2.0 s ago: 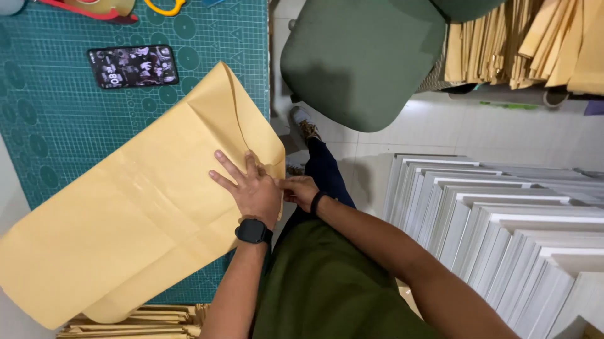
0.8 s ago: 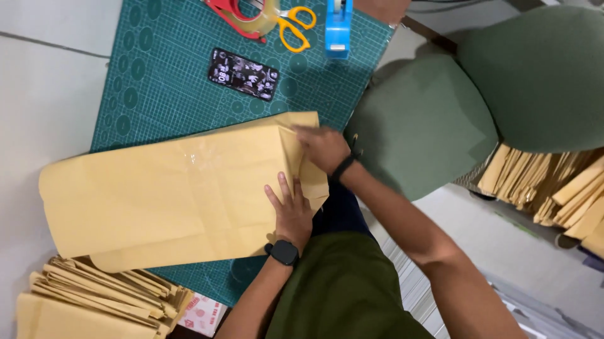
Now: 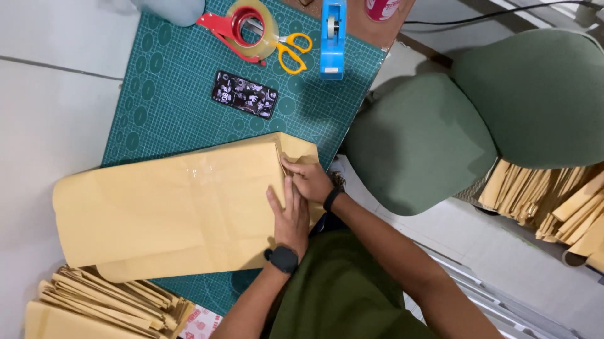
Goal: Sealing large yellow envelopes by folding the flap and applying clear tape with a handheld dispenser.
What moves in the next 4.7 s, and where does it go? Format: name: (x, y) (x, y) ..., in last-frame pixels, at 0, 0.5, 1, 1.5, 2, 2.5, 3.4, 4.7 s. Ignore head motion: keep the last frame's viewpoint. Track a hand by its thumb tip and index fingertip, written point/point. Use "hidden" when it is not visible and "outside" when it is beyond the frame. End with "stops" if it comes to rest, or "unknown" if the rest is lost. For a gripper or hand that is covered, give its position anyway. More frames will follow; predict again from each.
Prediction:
left hand: (304, 213)/(303, 185) (304, 206)/(297, 180) (303, 209)/(296, 183) (304, 208)/(295, 188) (302, 203)/(293, 186) (303, 199)/(296, 182) (300, 223)/(293, 187) (291, 197)/(291, 188)
right hand: (295, 173)/(278, 156) (305, 154)/(287, 141) (288, 164)/(286, 157) (283, 150)/(280, 141) (307, 161)/(301, 147) (311, 217)/(316, 204) (300, 230)/(296, 228) (301, 237)/(296, 222)

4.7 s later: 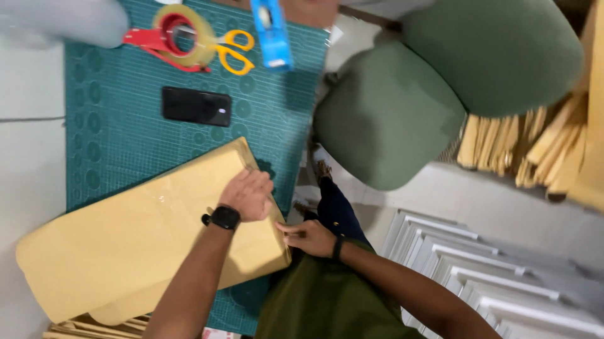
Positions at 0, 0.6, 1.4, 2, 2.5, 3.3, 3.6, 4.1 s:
large yellow envelope package: (159, 235) (158, 247) (158, 246) (154, 243) (148, 242) (147, 240) (158, 237) (166, 228)
red handheld tape dispenser: (176, 40) (176, 40) (271, 119) (289, 124) (275, 128) (282, 154) (296, 167) (317, 239)
left hand: (268, 200)/(266, 191) (285, 201)/(277, 195) (285, 198)/(279, 193) (282, 197)/(276, 194) (282, 191)/(275, 193) (270, 192)/(266, 188) (275, 197)/(270, 193) (269, 193)/(261, 190)
right hand: (286, 238)/(279, 224) (195, 83)/(186, 57) (281, 121)/(272, 94) (297, 112)/(277, 103) (278, 122)/(258, 118) (291, 154)/(277, 137) (305, 170)/(293, 151) (324, 240)/(315, 220)

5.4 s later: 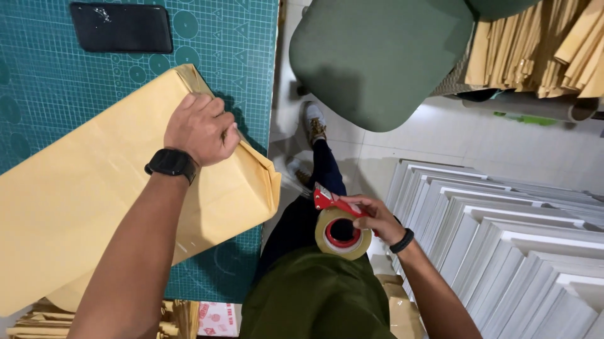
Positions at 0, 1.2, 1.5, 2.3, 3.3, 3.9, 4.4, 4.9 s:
large yellow envelope package: (127, 188) (134, 202) (134, 202) (134, 202) (134, 202) (134, 202) (134, 202) (109, 200)
red handheld tape dispenser: (341, 223) (544, 263) outside outside (399, 59) outside (274, 7) (270, 7)
left hand: (235, 123)/(223, 128) (339, 138)/(342, 113) (408, 205)/(455, 189) outside (96, 98)/(100, 99) (125, 87)/(133, 101) (153, 98)/(152, 100) (288, 106)/(288, 98)
right hand: (352, 225)/(340, 198) (569, 308)/(568, 243) outside outside (426, 101)/(403, 44) outside outside outside

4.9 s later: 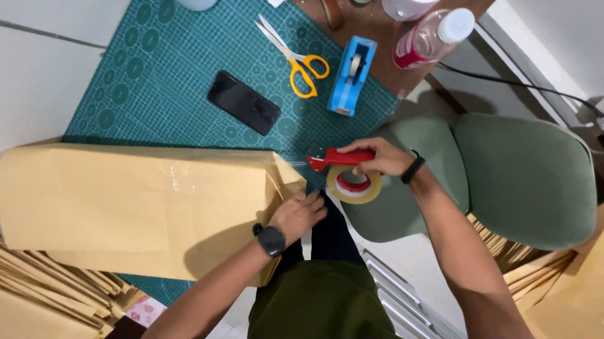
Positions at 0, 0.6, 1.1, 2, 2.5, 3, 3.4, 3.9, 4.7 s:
large yellow envelope package: (151, 212) (143, 208) (147, 209) (160, 214) (176, 224) (177, 215) (181, 217) (182, 210) (181, 201)
red handheld tape dispenser: (347, 172) (348, 174) (341, 187) (293, 226) (291, 263) (282, 287) (281, 289) (276, 292) (255, 310)
left hand: (317, 216)/(320, 211) (296, 233)/(292, 230) (279, 230)/(278, 213) (274, 223)/(268, 213) (273, 217)/(267, 210) (272, 213)/(265, 208) (275, 225)/(282, 217) (273, 251)/(262, 241) (260, 301)/(246, 283)
right hand: (352, 172)/(339, 152) (353, 175)/(338, 153) (347, 187)/(335, 165) (299, 228)/(298, 203) (302, 265)/(298, 241) (294, 291)/(291, 265) (291, 295)/(290, 267) (283, 297)/(286, 274) (256, 308)/(256, 286)

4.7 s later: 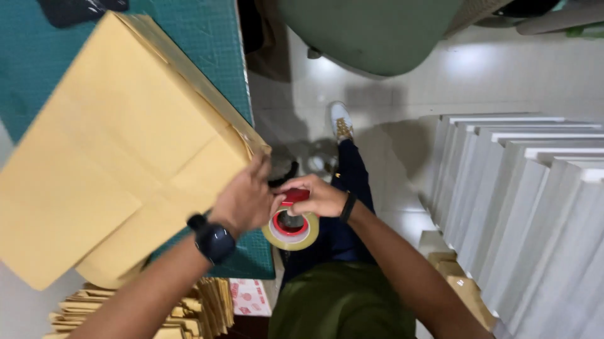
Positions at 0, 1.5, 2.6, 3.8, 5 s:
large yellow envelope package: (123, 155) (111, 182) (111, 182) (92, 168) (99, 175)
red handheld tape dispenser: (291, 218) (341, 271) (242, 30) (228, 86) (316, 223)
left hand: (281, 202)/(258, 196) (246, 241)/(286, 244) (66, 13)/(73, 40) (178, 50)/(174, 70) (201, 74)/(187, 98)
right hand: (287, 214)/(274, 193) (371, 292)/(356, 289) (246, 15)/(232, 3) (229, 76)/(218, 68) (325, 216)/(311, 191)

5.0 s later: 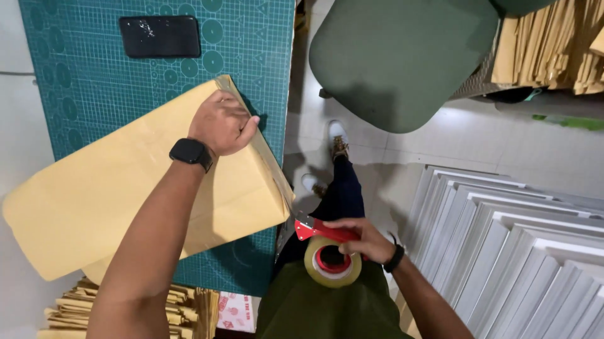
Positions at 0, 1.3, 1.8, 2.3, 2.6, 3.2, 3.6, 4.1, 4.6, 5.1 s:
large yellow envelope package: (151, 184) (163, 187) (165, 178) (152, 178) (152, 178) (152, 178) (152, 178) (142, 155) (159, 164) (176, 176)
red handheld tape dispenser: (328, 250) (323, 256) (361, 238) (353, 192) (338, 166) (277, 63) (281, 70) (279, 91) (305, 156) (318, 238)
left hand: (258, 116)/(239, 131) (293, 222)/(291, 216) (276, 177)/(266, 176) (299, 174)/(283, 199) (298, 142)/(304, 136) (225, 60)/(232, 55) (186, 82)/(191, 80) (194, 56)/(194, 61) (213, 69)/(212, 97) (301, 195)/(293, 191)
right hand: (337, 246)/(325, 222) (329, 242)/(306, 232) (380, 231)/(362, 211) (363, 208)/(356, 174) (352, 187)/(343, 157) (298, 88)/(283, 54) (286, 68)/(272, 55) (283, 90)/(269, 74) (315, 158)/(302, 137) (328, 243)/(319, 219)

